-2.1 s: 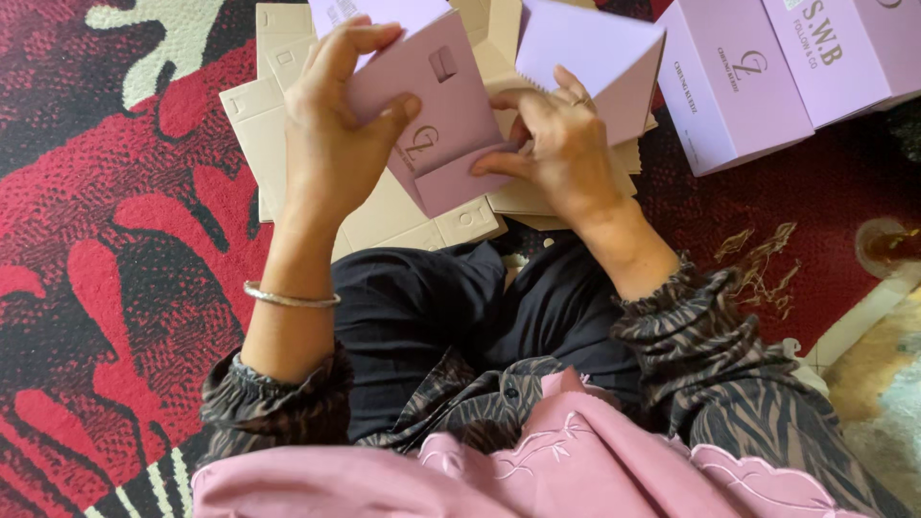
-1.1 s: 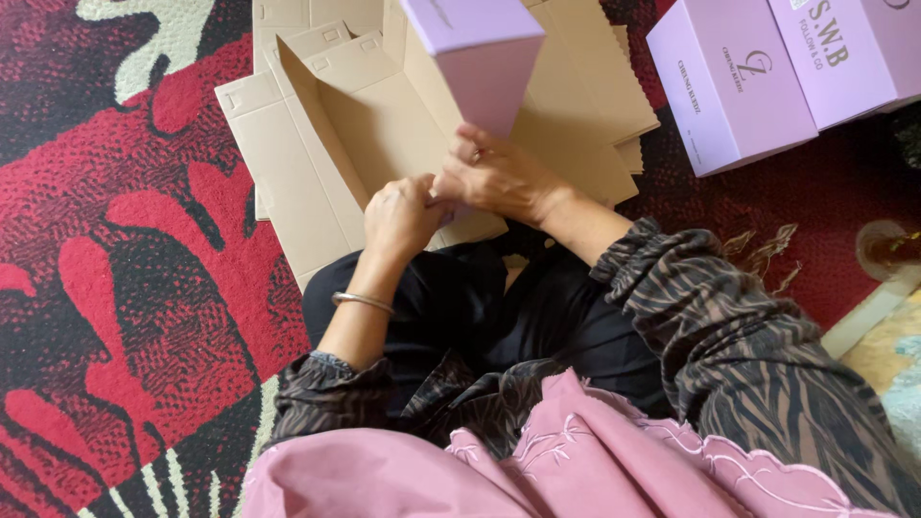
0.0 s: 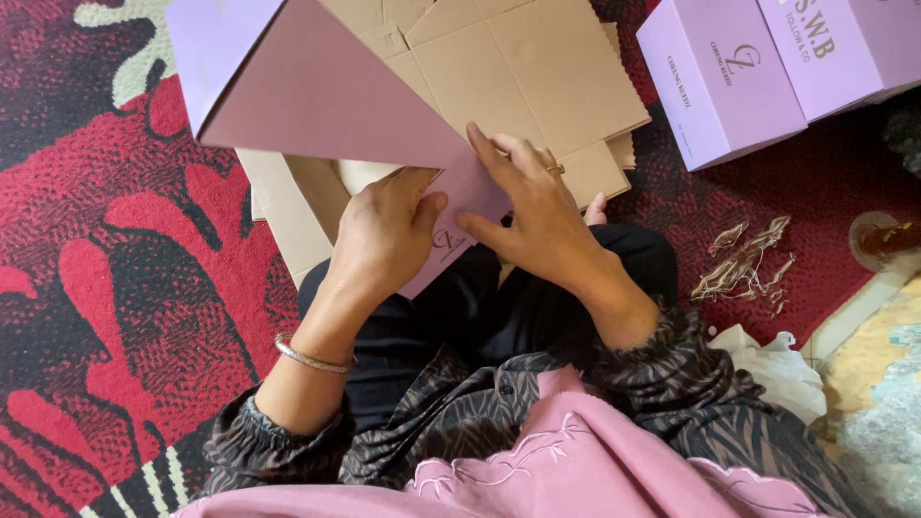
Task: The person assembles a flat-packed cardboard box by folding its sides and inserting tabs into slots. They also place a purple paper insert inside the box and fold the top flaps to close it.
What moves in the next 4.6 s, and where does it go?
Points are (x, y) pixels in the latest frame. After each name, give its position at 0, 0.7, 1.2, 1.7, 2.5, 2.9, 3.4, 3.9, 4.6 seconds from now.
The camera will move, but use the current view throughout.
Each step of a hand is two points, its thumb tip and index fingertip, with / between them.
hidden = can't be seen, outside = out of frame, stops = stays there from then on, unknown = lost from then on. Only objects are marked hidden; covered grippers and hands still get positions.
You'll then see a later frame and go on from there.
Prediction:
lilac cardboard box: (374, 144) (409, 163) (410, 162) (407, 164) (428, 174) (439, 175) (429, 173) (403, 159) (378, 139)
left hand: (439, 197)/(436, 169) (462, 246)/(461, 224) (447, 220)/(458, 217) (443, 218)/(464, 220) (476, 246)/(472, 240) (479, 240)/(464, 246) (474, 227)/(464, 246) (454, 194)/(469, 203) (409, 169)/(432, 183)
right hand: (462, 225)/(478, 124) (493, 239)/(470, 199) (506, 240)/(467, 194) (506, 250)/(472, 208) (526, 261)/(504, 238) (534, 251)/(521, 238) (510, 252)/(488, 226) (493, 237)/(454, 195) (452, 243)/(473, 161)

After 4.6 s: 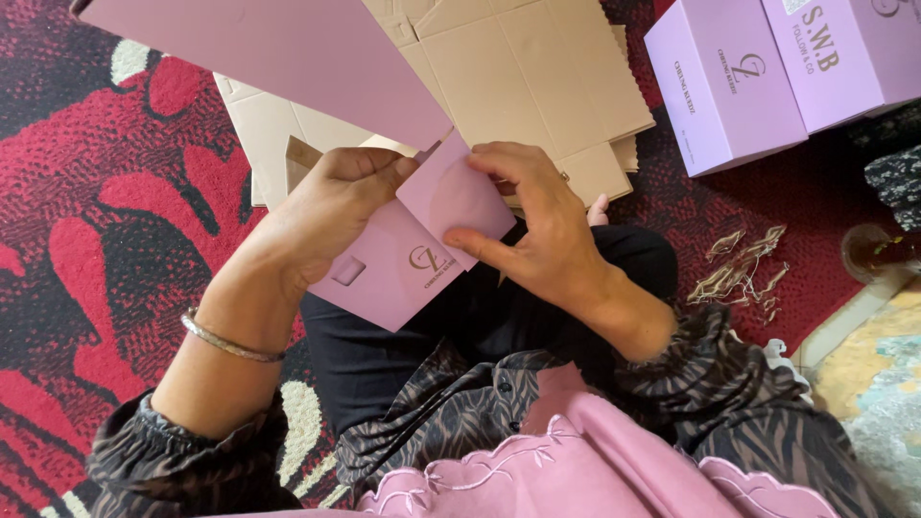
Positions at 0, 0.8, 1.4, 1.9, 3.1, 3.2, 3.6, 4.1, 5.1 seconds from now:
lilac cardboard box: (381, 129) (395, 105) (395, 166) (427, 155) (388, 106) (396, 103) (432, 113) (463, 99) (512, 157)
left hand: (412, 161)/(434, 176) (434, 144)/(457, 158) (519, 140)/(518, 94) outside/(564, 467) (388, 170)/(444, 133) (373, 167)/(408, 114) (447, 224)/(446, 197) (423, 196)/(434, 189) (450, 193)/(430, 151)
right hand: (452, 237)/(477, 156) (505, 183)/(504, 134) (499, 127)/(569, 34) (573, 41)/(583, 13) (518, 136)/(563, 127) (495, 171)/(540, 160) (457, 198)/(496, 177) (551, 203)/(524, 177) (535, 218)/(539, 183)

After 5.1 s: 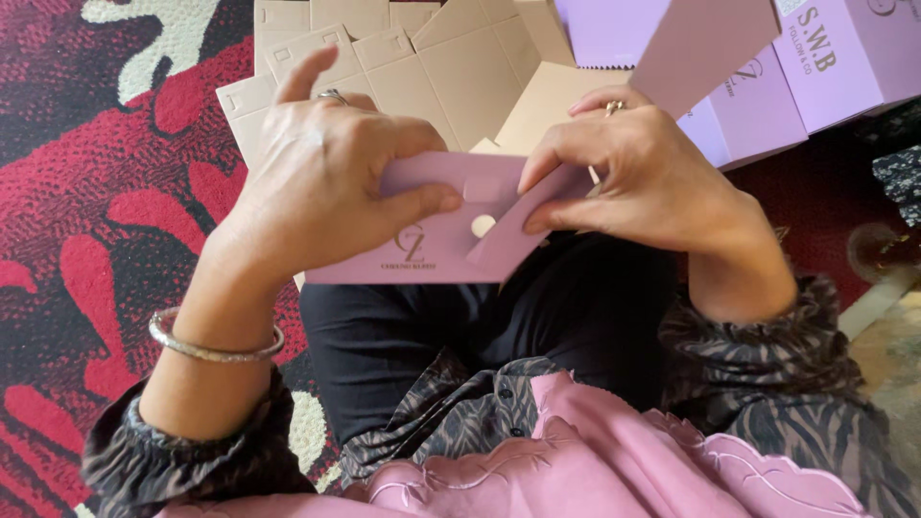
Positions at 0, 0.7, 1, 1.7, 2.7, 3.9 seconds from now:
lilac cardboard box: (511, 165) (472, 183) (456, 162) (420, 182) (455, 164) (440, 188)
left hand: (450, 202)/(430, 161) (479, 232)/(434, 190) (460, 192)/(421, 156) (434, 192)/(451, 168) (400, 188)/(401, 165) (447, 212)/(435, 147)
right hand: (536, 224)/(539, 190) (489, 241)/(438, 114) (486, 177)/(504, 116) (473, 216)/(460, 153) (517, 148)/(573, 87) (503, 225)/(459, 157)

